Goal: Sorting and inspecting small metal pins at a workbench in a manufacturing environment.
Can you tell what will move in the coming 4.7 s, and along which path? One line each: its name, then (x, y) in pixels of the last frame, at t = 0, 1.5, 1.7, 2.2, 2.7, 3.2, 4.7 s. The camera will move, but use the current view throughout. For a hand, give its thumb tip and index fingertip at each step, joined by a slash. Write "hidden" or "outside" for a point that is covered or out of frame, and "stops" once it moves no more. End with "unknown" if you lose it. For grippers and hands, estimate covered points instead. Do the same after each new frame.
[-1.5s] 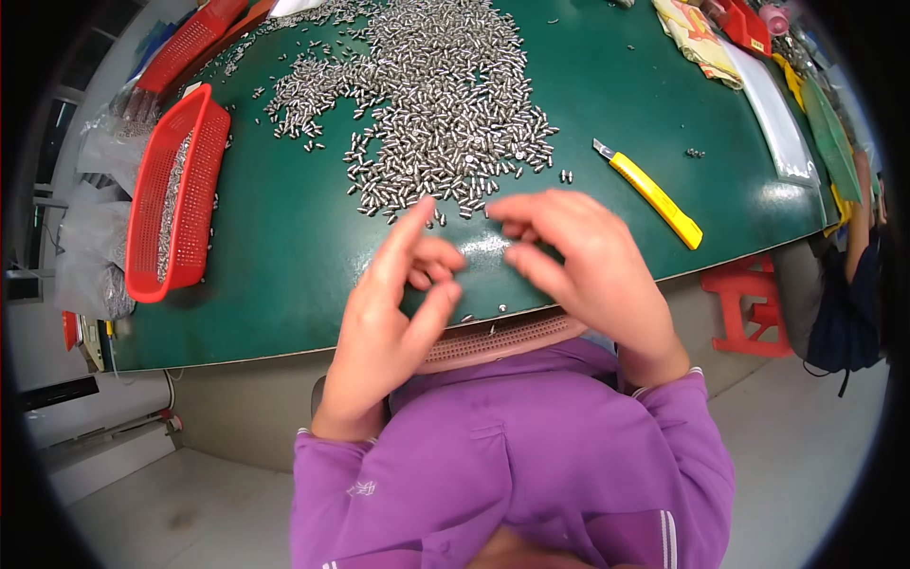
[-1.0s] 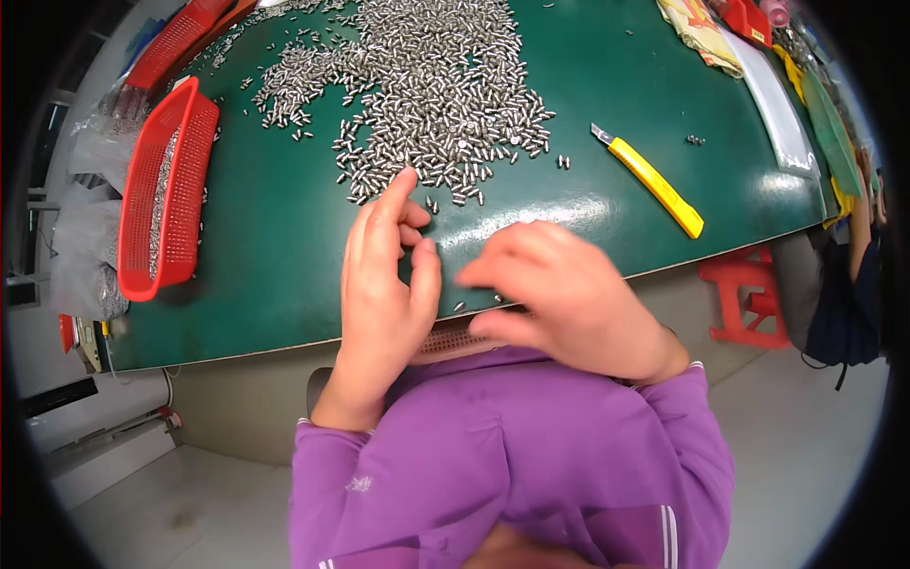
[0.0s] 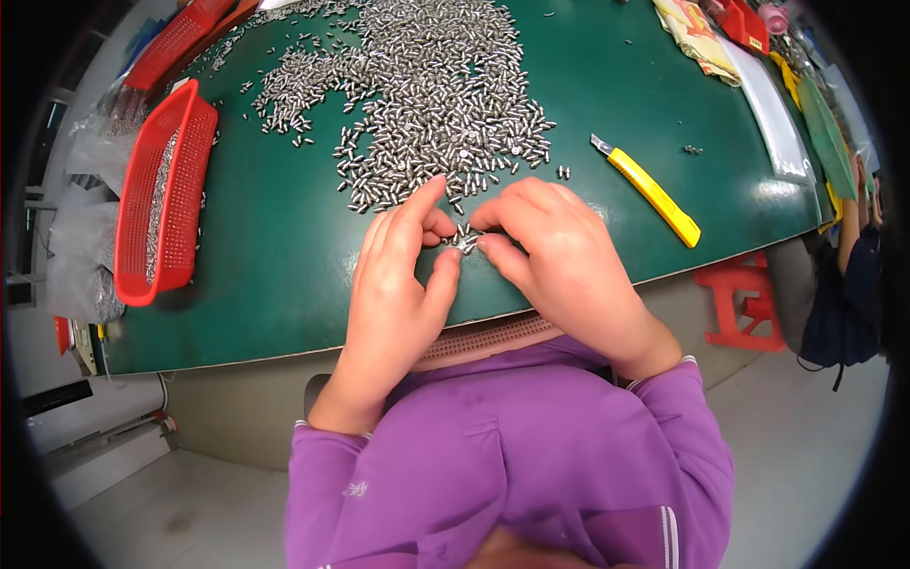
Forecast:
small bunch of metal pins: (464, 239) (467, 250) (468, 251) (470, 251) (467, 252) stops
left hand: (446, 252)/(442, 177) (447, 268)/(451, 191) (448, 268)/(452, 191) (446, 261)/(447, 192) (432, 254)/(443, 188) (449, 261)/(444, 190) (447, 266)/(447, 197)
right hand: (490, 245)/(486, 227) (502, 258)/(497, 241) (499, 261)/(497, 241) (498, 257)/(491, 235) (500, 257)/(508, 242) (487, 256)/(488, 243) (483, 266)/(487, 249)

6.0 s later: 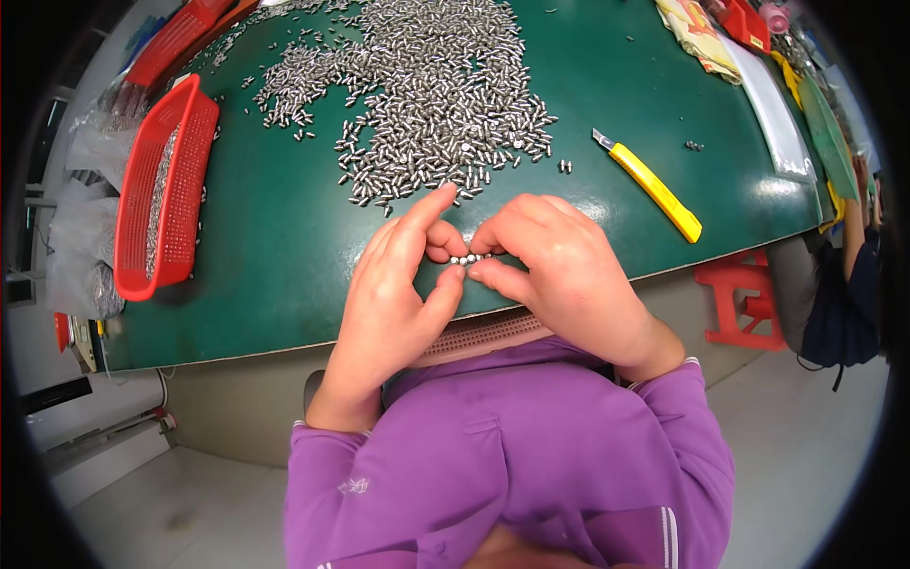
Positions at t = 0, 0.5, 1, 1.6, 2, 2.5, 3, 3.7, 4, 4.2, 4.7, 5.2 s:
left hand: (445, 268)/(453, 187) (408, 256)/(400, 166) (441, 232)/(438, 148) (453, 250)/(449, 169) (456, 248)/(456, 173) (447, 255)/(449, 169) (439, 254)/(432, 159) (424, 254)/(426, 166) (428, 245)/(428, 172) (433, 245)/(430, 175) (443, 248)/(436, 180) (446, 254)/(449, 186)
right hand: (483, 271)/(491, 252) (468, 283)/(462, 258) (499, 292)/(485, 261) (494, 240)/(487, 222) (489, 253)/(490, 233) (486, 250)/(491, 234) (477, 254)/(478, 236) (486, 249)/(479, 224) (491, 243)/(482, 222) (492, 243)/(485, 226) (487, 242)/(483, 230) (478, 251)/(478, 238)

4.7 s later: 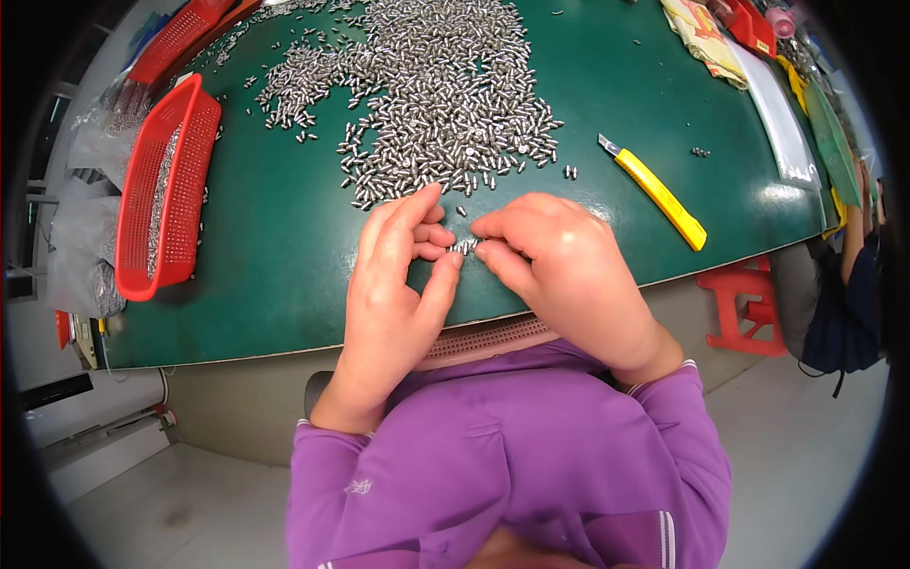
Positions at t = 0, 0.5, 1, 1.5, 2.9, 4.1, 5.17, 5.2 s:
small bunch of metal pins: (464, 248) (460, 253) (456, 257) (454, 256) (481, 318) hidden hidden hidden
left hand: (445, 254)/(439, 185) (449, 259)/(452, 191) (446, 264)/(458, 202) (439, 265)/(452, 202) (468, 329)/(484, 243) (454, 250)/(453, 179) (443, 244)/(446, 175) (442, 244)/(446, 175)
right hand: (490, 248)/(486, 236) (481, 257)/(481, 244) (476, 261)/(479, 248) (470, 262)/(475, 248) (498, 327)/(476, 300) (494, 246)/(486, 220) (489, 247)/(484, 230) (488, 247)/(482, 230)

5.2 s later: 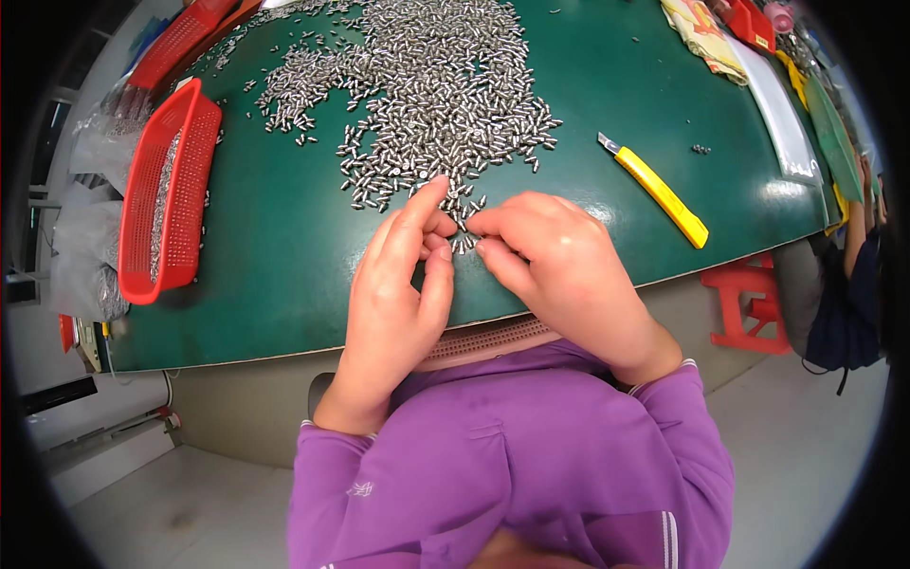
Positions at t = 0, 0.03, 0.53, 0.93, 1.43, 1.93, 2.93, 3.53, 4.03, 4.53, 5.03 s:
small bunch of metal pins: (462, 242) (463, 242) (464, 242) (461, 249) (457, 251) (457, 251) (455, 257) (475, 312) hidden hidden hidden
small bunch of metal pins: hidden hidden hidden hidden hidden hidden hidden hidden (457, 220) (456, 236) (458, 243)
left hand: (444, 245)/(445, 176) (442, 245)/(445, 177) (443, 253)/(451, 183) (433, 253)/(451, 184) (427, 256)/(429, 169) (449, 258)/(440, 183) (443, 267)/(438, 187) (459, 321)/(476, 238) (446, 245)/(432, 165) (442, 246)/(425, 160) (437, 242)/(420, 160)
right hand: (490, 248)/(484, 231) (489, 248)/(483, 231) (491, 249)/(484, 232) (484, 251)/(478, 238) (482, 252)/(476, 239) (477, 256)/(478, 243) (465, 267)/(473, 244) (492, 317)/(499, 298) (486, 237)/(482, 216) (479, 248)/(473, 228) (478, 253)/(476, 239)

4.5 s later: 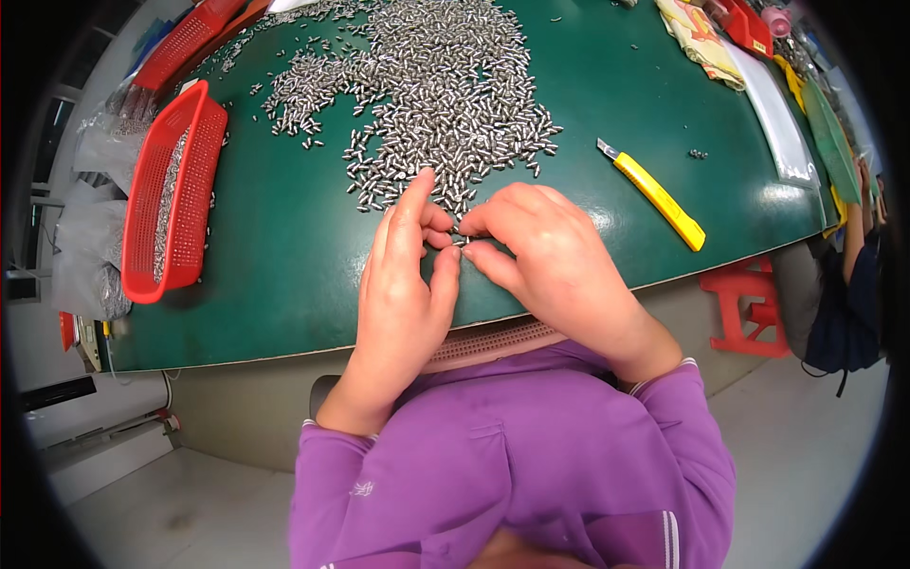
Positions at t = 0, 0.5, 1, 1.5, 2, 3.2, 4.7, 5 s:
left hand: (445, 249)/(430, 164) (440, 245)/(425, 165) (445, 254)/(425, 169) (447, 258)/(437, 173) (449, 258)/(435, 173) (425, 245)/(430, 174) (446, 244)/(439, 207) (427, 232)/(426, 189)
right hand: (481, 251)/(476, 231) (480, 256)/(479, 242) (481, 250)/(478, 236) (479, 258)/(479, 245) (480, 258)/(481, 242) (496, 259)/(487, 233) (475, 245)/(486, 238) (517, 206)/(517, 195)

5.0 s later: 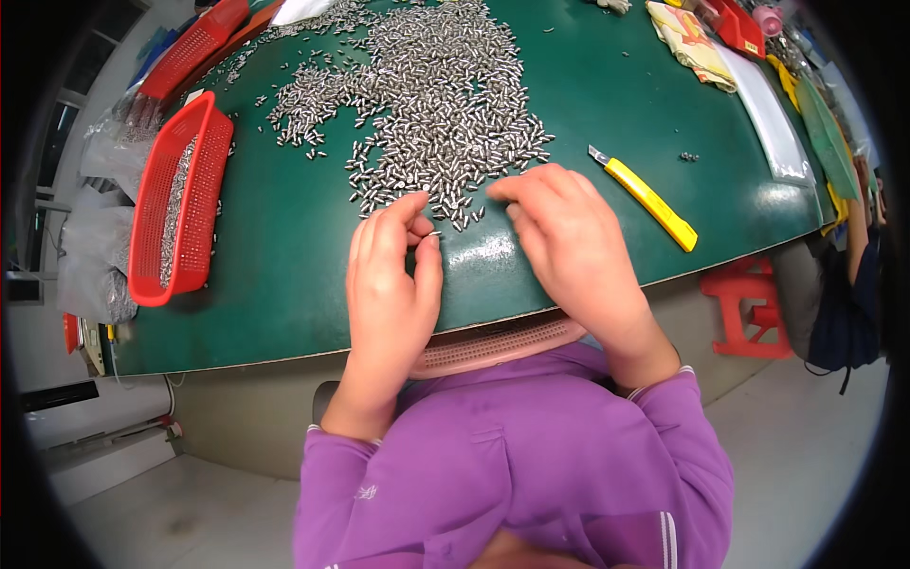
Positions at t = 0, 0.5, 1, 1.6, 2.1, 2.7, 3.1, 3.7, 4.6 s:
left hand: (425, 238)/(424, 197) (453, 258)/(454, 202) (450, 260)/(458, 202) (444, 266)/(446, 210) (442, 260)/(442, 191) (446, 258)/(434, 191) unknown
right hand: (511, 212)/(510, 202) (488, 246)/(484, 234) (480, 257)/(484, 243) (478, 263)/(487, 254) (475, 258)/(474, 245) (474, 258)/(476, 248) (480, 267)/(484, 251) (481, 270)/(484, 248) (492, 250)/(484, 226)

